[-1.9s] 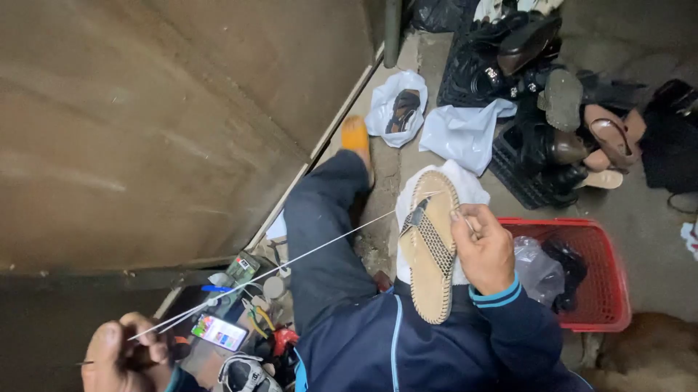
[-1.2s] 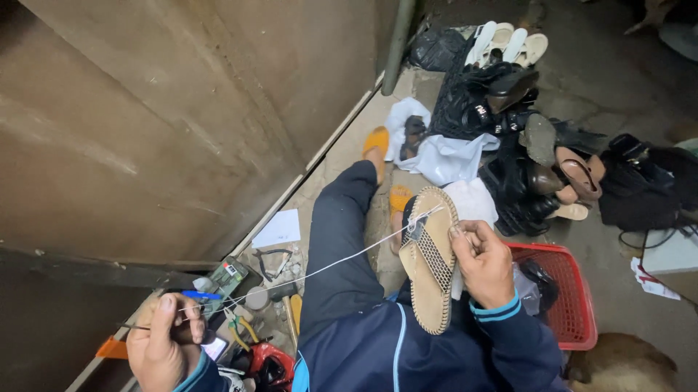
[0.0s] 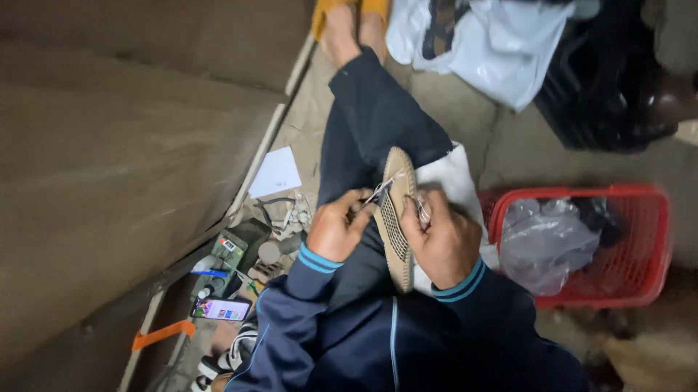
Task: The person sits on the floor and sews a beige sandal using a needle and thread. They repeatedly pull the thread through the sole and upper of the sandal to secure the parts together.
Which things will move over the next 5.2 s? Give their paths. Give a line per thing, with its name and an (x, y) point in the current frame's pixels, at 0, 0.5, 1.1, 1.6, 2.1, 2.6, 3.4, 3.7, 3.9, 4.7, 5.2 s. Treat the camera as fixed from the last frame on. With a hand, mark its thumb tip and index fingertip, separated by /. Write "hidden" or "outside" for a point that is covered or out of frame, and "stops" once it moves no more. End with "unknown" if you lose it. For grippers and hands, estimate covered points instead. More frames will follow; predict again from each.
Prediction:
beige sandal: (398, 220) (389, 207) (387, 212) (388, 215) (443, 246) (457, 236) (460, 233) (458, 229) (445, 218) (406, 191) (396, 251)
sewing needle (awl): (368, 199) (368, 183) (376, 194) (380, 196) (340, 195) (434, 194) (446, 191) (442, 194) (432, 201) (388, 184) (360, 198)
white thread: (381, 189) (417, 150) (395, 154) (404, 197) (380, 197) (441, 141) (441, 141) (441, 141) (441, 141) (441, 141) (443, 170)
left hand: (372, 210)/(372, 193) (347, 198)/(362, 191) (363, 206)/(379, 194) (374, 208)/(389, 193) (344, 219)/(345, 196) (412, 216)/(428, 198) (423, 211)/(438, 192) (416, 217)/(434, 195) (397, 221)/(430, 199) (378, 193)/(386, 183) (357, 202)/(362, 208)
right hand: (408, 201)/(419, 199) (469, 186)/(476, 198) (397, 205)/(404, 162) (388, 215)/(402, 201) (457, 206)/(450, 201) (459, 213)/(455, 205) (460, 211)/(451, 199) (459, 214)/(458, 198) (446, 218)/(453, 206) (391, 222)/(406, 191) (453, 186)/(452, 197)

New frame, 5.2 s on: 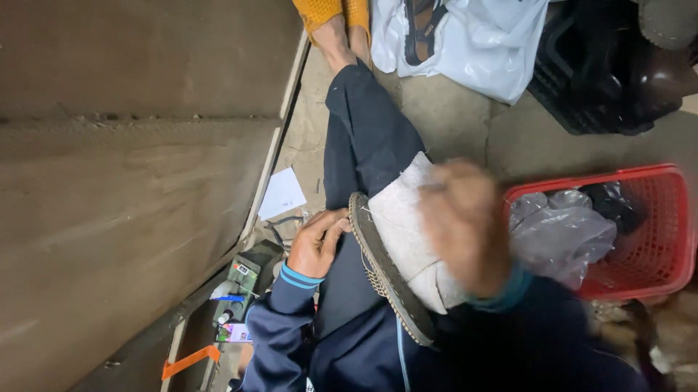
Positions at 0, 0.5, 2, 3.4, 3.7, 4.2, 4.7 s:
beige sandal: (384, 269) (385, 272) (379, 268) (404, 259) (407, 257) (392, 262) (392, 262)
sewing needle (awl): (347, 217) (350, 216) (330, 225) (358, 217) (374, 200) (221, 277) (319, 223)
white thread: (395, 198) (373, 220) (342, 218) (369, 212) (377, 201) (304, 234) (339, 224)
left hand: (343, 222)/(352, 226) (352, 214)/(360, 214) (325, 219)/(332, 238) (353, 227)/(347, 231) (377, 206)/(375, 201) (215, 277)/(233, 299) (327, 232)/(322, 217)
right hand: (426, 200)/(429, 210) (382, 228)/(371, 230) (434, 232)/(427, 238) (396, 216)/(412, 223) (404, 214)/(425, 239) (406, 226)/(426, 236) (443, 200)/(435, 224)

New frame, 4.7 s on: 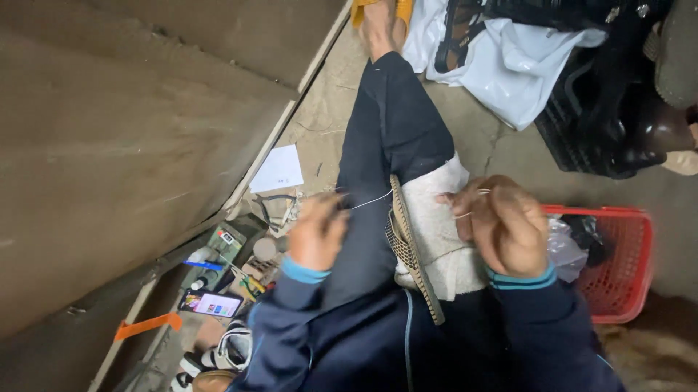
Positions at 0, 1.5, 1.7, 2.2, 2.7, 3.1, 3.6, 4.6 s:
beige sandal: (409, 248) (408, 246) (408, 246) (410, 250) (453, 236) (441, 242) (456, 241) (457, 242)
sewing needle (awl): (339, 199) (385, 198) (385, 198) (387, 202) (360, 196) (412, 201) (463, 211) (461, 210)
white thread: (373, 200) (412, 199) (410, 200) (345, 196) (391, 198) stops
left hand: (345, 211)/(343, 194) (388, 200)/(392, 195) (389, 201)/(394, 193) (390, 204)/(395, 195) (359, 213)/(363, 194) (397, 235)/(403, 201) (445, 235)/(457, 219) (441, 233)/(455, 219)
right hand: (497, 191)/(484, 213) (422, 182)/(432, 208) (399, 216)/(418, 200) (395, 225)/(418, 211) (474, 218)/(466, 196) (451, 229)/(454, 205) (461, 226)/(456, 204) (456, 224)/(450, 209)

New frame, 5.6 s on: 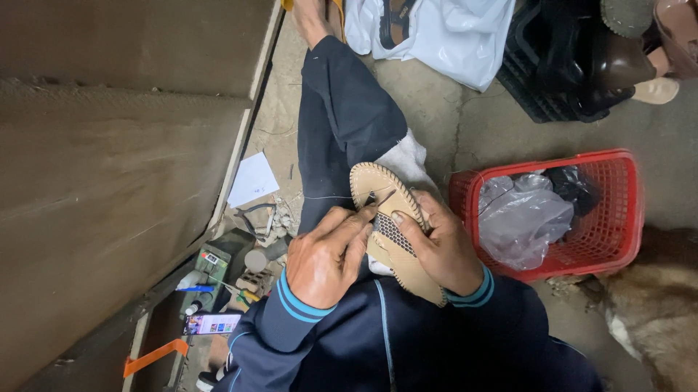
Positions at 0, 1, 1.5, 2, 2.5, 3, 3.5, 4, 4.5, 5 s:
beige sandal: (396, 232) (358, 211) (355, 213) (362, 257) (370, 254) (367, 256) (364, 259) (362, 256) (356, 258) (372, 254)
sewing needle (awl): (383, 200) (350, 203) (354, 199) (326, 210) (336, 203) (335, 208) (265, 222) (271, 214) (324, 218) (332, 232)
white thread: (326, 197) (326, 197) (326, 197) (355, 201) (361, 205) (357, 212) (321, 214) (328, 207) (327, 199) (342, 213)
left hand: (365, 226)/(378, 212) (327, 219)/(347, 207) (334, 211)/(353, 202) (317, 219)/(327, 206) (331, 209)/(341, 200) (335, 207)/(337, 203) (314, 225)/(290, 244) (277, 211)/(308, 237) (325, 216)/(331, 214) (328, 230)/(321, 258)
right hand: (394, 215)/(396, 197) (365, 225)/(366, 203) (359, 221)/(365, 203) (372, 198)/(366, 188) (366, 207)/(361, 200) (363, 216)/(349, 196) (356, 208)/(346, 187) (384, 220)/(374, 187) (344, 237)/(341, 189) (354, 226)/(361, 206)

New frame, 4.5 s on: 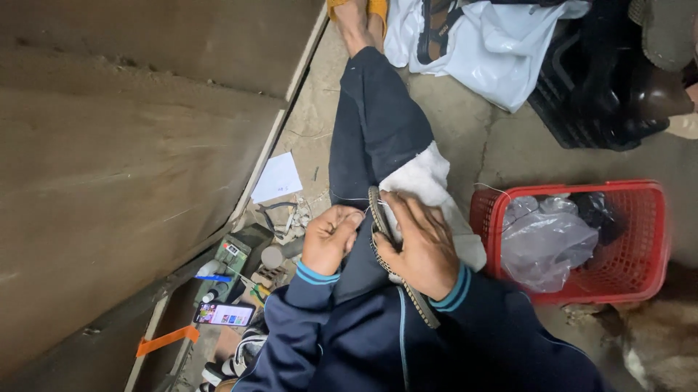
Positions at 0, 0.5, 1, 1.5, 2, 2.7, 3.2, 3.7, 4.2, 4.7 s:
beige sandal: (388, 257) (400, 257) (414, 250) (410, 253) (410, 253) (405, 254) (409, 257) (413, 254) (432, 241) (435, 240)
sewing needle (awl): (356, 218) (364, 231) (382, 199) (213, 257) (340, 211) (370, 212) (377, 214) (384, 215) (399, 200) (432, 201)
white thread: (356, 201) (370, 216) (391, 200) (315, 224) (368, 205) (409, 213) (418, 225) (351, 210) stops
left hand: (357, 216)/(363, 214) (360, 228)/(351, 255) (390, 209)/(386, 204) (202, 251)/(218, 273) (346, 218)/(342, 204) (373, 217)/(380, 207) (374, 223)/(385, 207) (384, 223)/(393, 210) (396, 227)/(402, 202) (412, 221)/(428, 206)
right hand: (378, 236)/(381, 189) (386, 227)/(395, 209) (411, 220)/(435, 241) (475, 196)/(470, 198) (421, 204)/(417, 189) (421, 213)/(411, 222) (392, 234)/(404, 215) (396, 228)/(415, 222) (436, 213)/(433, 204) (442, 216)/(438, 203)

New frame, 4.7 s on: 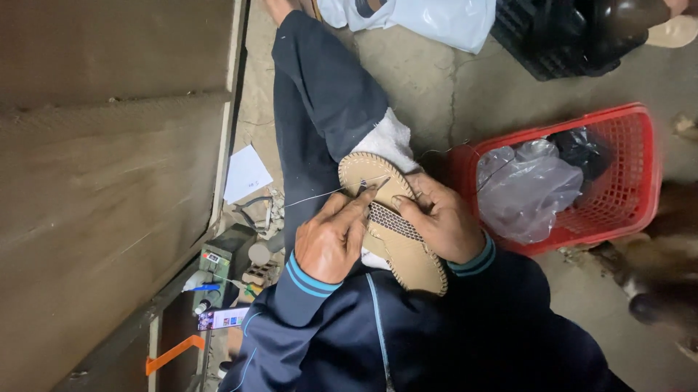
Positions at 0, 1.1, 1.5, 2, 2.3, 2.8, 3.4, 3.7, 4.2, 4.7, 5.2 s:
beige sandal: (395, 224) (391, 226) (382, 230) (326, 209) (331, 206) (353, 249) (355, 235) (350, 244) (359, 259) stops
sewing needle (awl): (380, 186) (376, 189) (362, 197) (315, 216) (322, 208) (321, 202) (325, 199) (322, 202) (322, 211) (304, 219) (322, 208)
white thread: (312, 197) (312, 197) (312, 197) (312, 197) (312, 197) (356, 190) (356, 201) (345, 185) (342, 195) (327, 202) (331, 191)
left hand: (361, 213)/(376, 193) (359, 216)/(374, 201) (348, 219)/(364, 200) (299, 237)/(313, 219) (305, 223)/(326, 209) (310, 214)/(322, 204) (321, 208)/(327, 196) (320, 211)/(329, 204) (337, 218)/(305, 237) (302, 216)/(310, 241) (324, 211)/(321, 210)
right hand: (394, 199)/(389, 185) (387, 197)/(388, 191) (381, 208)/(388, 190) (333, 228)/(334, 207) (335, 224)/(344, 200) (370, 197)/(372, 190) (341, 227)/(335, 225) (341, 201)/(331, 194) (350, 202)/(334, 177) (368, 224)/(365, 231) (329, 236)/(331, 194)

